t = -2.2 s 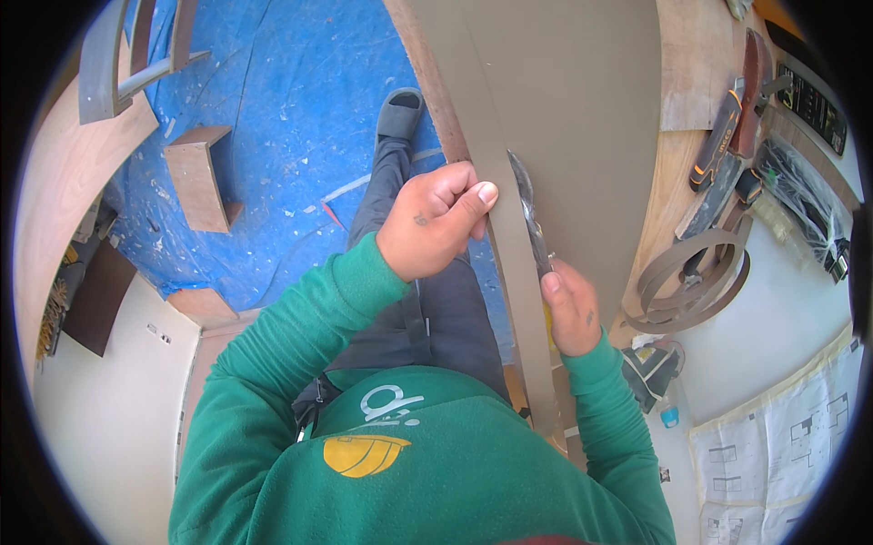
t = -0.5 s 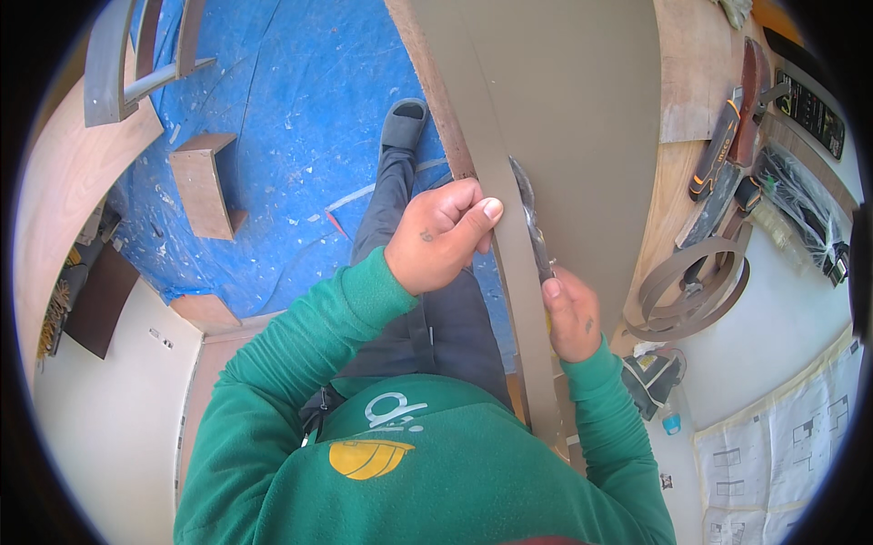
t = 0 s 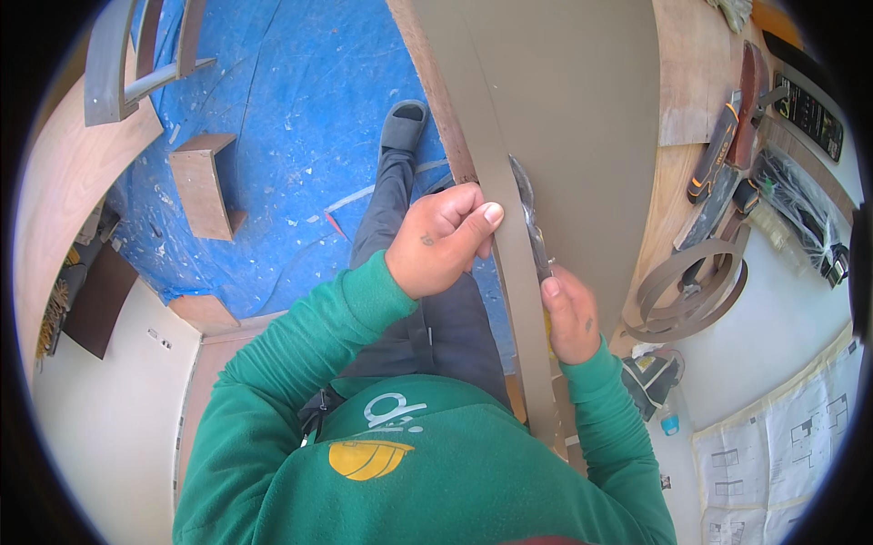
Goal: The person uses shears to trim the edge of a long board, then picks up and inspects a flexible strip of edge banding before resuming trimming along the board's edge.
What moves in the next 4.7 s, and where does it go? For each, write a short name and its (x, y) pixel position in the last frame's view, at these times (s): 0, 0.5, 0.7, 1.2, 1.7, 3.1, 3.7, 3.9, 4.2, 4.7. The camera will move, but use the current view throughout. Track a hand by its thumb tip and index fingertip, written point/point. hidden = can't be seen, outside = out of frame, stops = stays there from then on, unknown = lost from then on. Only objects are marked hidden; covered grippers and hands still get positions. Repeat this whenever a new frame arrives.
yellow-handled metal shears: (539, 252) (538, 249) (538, 248) (538, 242) (537, 240) (536, 229) (536, 222) stops
long grey-brown laminate sheet: (559, 158) (559, 158) (559, 158) (559, 157) (558, 155) (558, 148) (558, 143) stops
left hand: (497, 208)/(489, 232) (493, 211)/(495, 232) (494, 211)/(496, 232) (495, 212)/(497, 233) (497, 214)/(499, 235) (496, 223)/(500, 242) (496, 223)/(499, 244) (498, 223)/(494, 248) (499, 222)/(492, 246) (476, 117)/(472, 149)
right hand: (547, 278)/(538, 291) (549, 274)/(536, 289) (547, 275)/(535, 288) (549, 267)/(536, 282) (546, 264)/(531, 278) (548, 254)/(524, 261) (548, 248)/(523, 254) (548, 248)/(522, 254) (548, 247)/(523, 254) (549, 253)/(531, 270)

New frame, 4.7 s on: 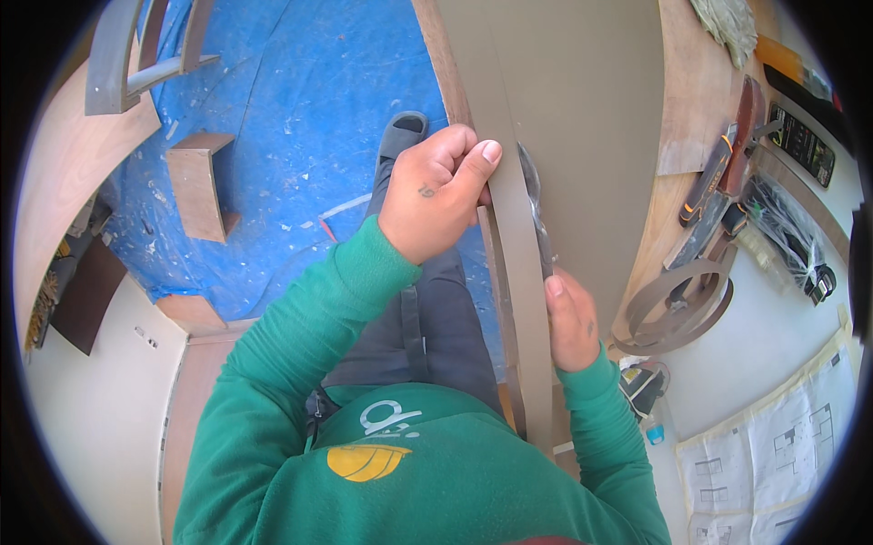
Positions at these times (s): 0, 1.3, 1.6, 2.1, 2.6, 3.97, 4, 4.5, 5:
yellow-handled metal shears: (543, 245) (538, 247) (537, 248) (536, 243) (537, 241) (539, 235) (540, 236) (537, 225) (535, 218)
right hand: (552, 275)/(532, 289) (547, 275)/(536, 294) (546, 278)/(538, 297) (547, 274)/(536, 295) (547, 271)/(536, 292) (549, 266)/(536, 289) (549, 267)/(537, 290) (545, 257)/(534, 280) (545, 248)/(529, 272)

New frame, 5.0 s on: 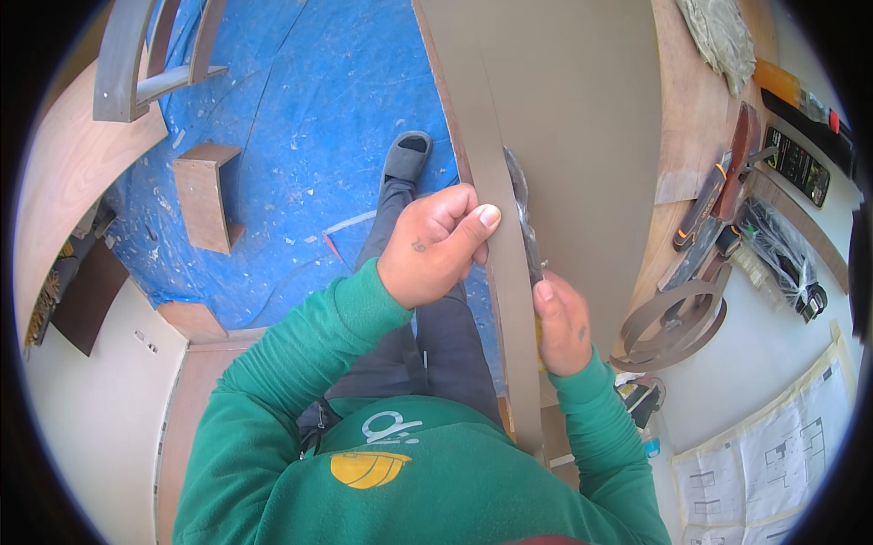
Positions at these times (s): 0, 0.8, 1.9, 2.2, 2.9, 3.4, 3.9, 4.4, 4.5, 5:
yellow-handled metal shears: (533, 249) (535, 245) (533, 236) (532, 232) (533, 245) (603, 338) (613, 390) (617, 420) (618, 425) (617, 464)
long grey-brown laminate sheet: (562, 193) (561, 190) (560, 189) (561, 187) (560, 188) (564, 201) (556, 144) (562, 212) stops
left hand: (493, 210)/(489, 233) (495, 212)/(494, 233) (495, 216)/(491, 240) (495, 219)/(486, 243) (490, 210)/(487, 237) (501, 226)/(495, 241) (501, 228)/(484, 236) (476, 441)/(476, 419) (490, 515)/(492, 484) outside
right hand: (541, 279)/(527, 299) (545, 275)/(526, 299) (545, 267)/(526, 294) (544, 261)/(529, 291) (547, 268)/(525, 290) (604, 359)/(579, 351) (610, 393)/(591, 384) (613, 411)/(593, 402) (609, 417)/(587, 407) (601, 452)/(579, 439)

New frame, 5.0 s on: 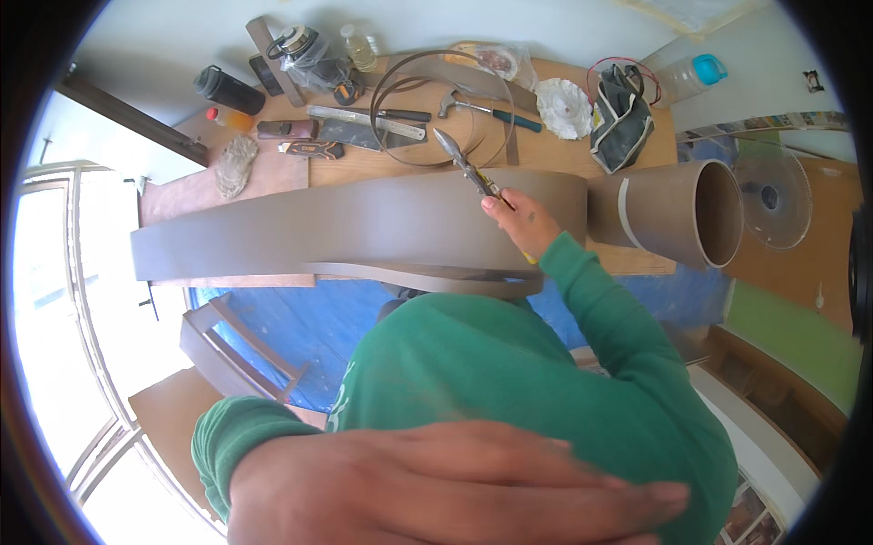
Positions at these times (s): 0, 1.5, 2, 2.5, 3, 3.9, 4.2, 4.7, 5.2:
yellow-handled metal shears: (483, 185) (458, 87) (529, 119) (549, 112) (495, 142) (489, 174) stops
coiled brown edge banding strip: (439, 109) (439, 109) (439, 109) (439, 109) (439, 109) (431, 109) (411, 106) (355, 74) (257, 201)
right hand: (488, 202)/(504, 220) (517, 147)/(535, 118) (562, 147)/(556, 115) (595, 135)/(578, 103) (550, 167)/(539, 129) (485, 146)/(471, 139) (474, 140)/(467, 138) (429, 59)/(397, 31) (377, 48)/(327, 46)

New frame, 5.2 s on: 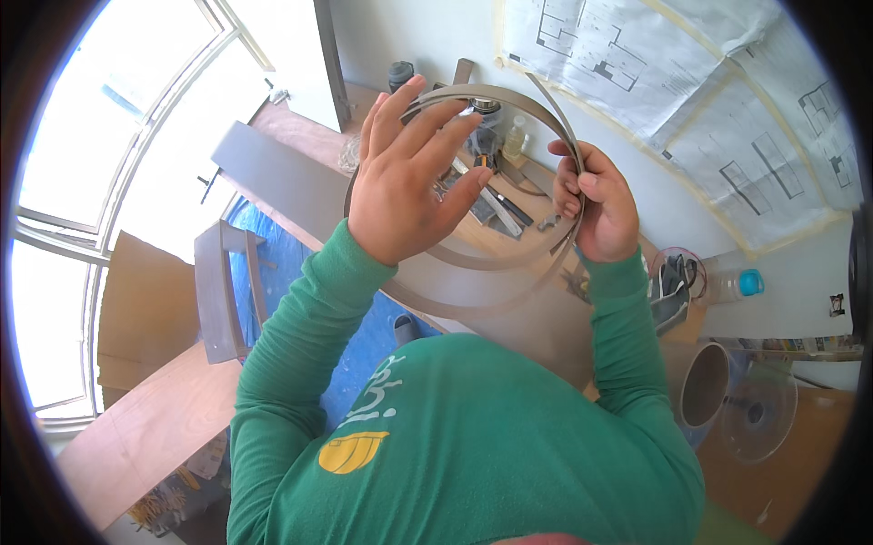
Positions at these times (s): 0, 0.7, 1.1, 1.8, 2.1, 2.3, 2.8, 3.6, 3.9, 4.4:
coiled brown edge banding strip: (471, 198) (482, 211) (488, 206) (466, 201) (500, 217) (468, 222) (432, 230) (400, 204) (399, 184) (387, 205)
left hand: (474, 172)/(475, 120) (528, 268)/(539, 258) (531, 258)/(540, 262) (521, 264)/(514, 267) (506, 284)/(494, 277) (488, 287)/(477, 279) (448, 280)/(436, 279) (362, 185)/(380, 194) (345, 172)/(369, 189) (349, 252)/(345, 246)
right hand: (584, 177)/(552, 149) (562, 177)/(539, 158) (537, 183)/(523, 174) (534, 168)/(517, 152) (606, 120)/(590, 112) (694, 100)/(674, 90) (737, 116)/(716, 107) (650, 144)/(627, 135) (594, 168)/(580, 155) (661, 174)/(662, 154)

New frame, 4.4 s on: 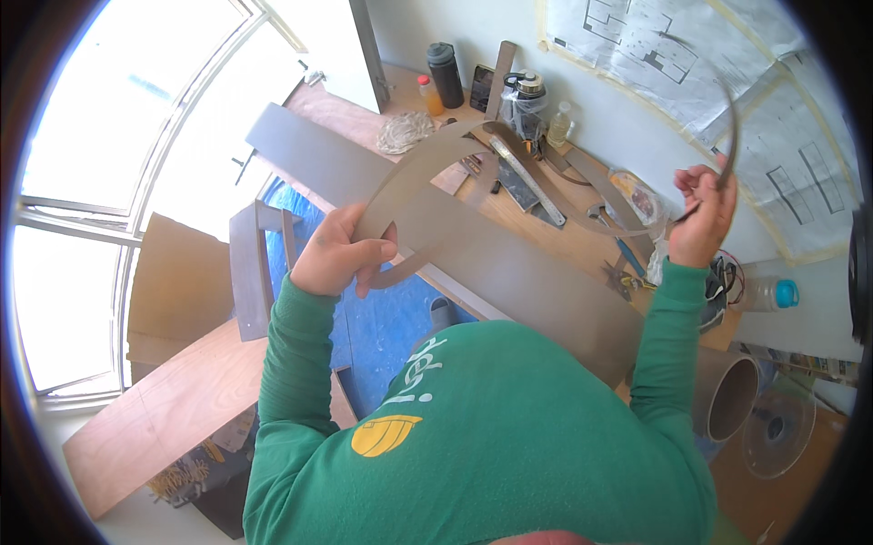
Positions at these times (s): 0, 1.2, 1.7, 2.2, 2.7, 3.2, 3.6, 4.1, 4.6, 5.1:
coiled brown edge banding strip: (430, 198) (493, 188) (498, 189) (478, 216) (392, 175) (470, 224) (455, 208) (421, 178) (419, 134) (358, 94)
left hand: (387, 243)/(383, 236) (491, 242)/(491, 240) (494, 238)/(493, 200) (408, 204)/(425, 217) (340, 233)/(335, 210) (416, 271)/(426, 233) (392, 238)/(399, 198) (307, 219)/(315, 196) (317, 164)/(341, 134) (255, 110)/(282, 93)
right hand: (712, 177)/(712, 155) (516, 196)/(518, 188) (506, 217)/(507, 213) (541, 216)/(540, 216) (600, 242)/(604, 250) (532, 230)/(532, 157) (547, 205)/(543, 158) (677, 148)/(665, 119) (581, 204)/(566, 170) (518, 234)/(498, 208)

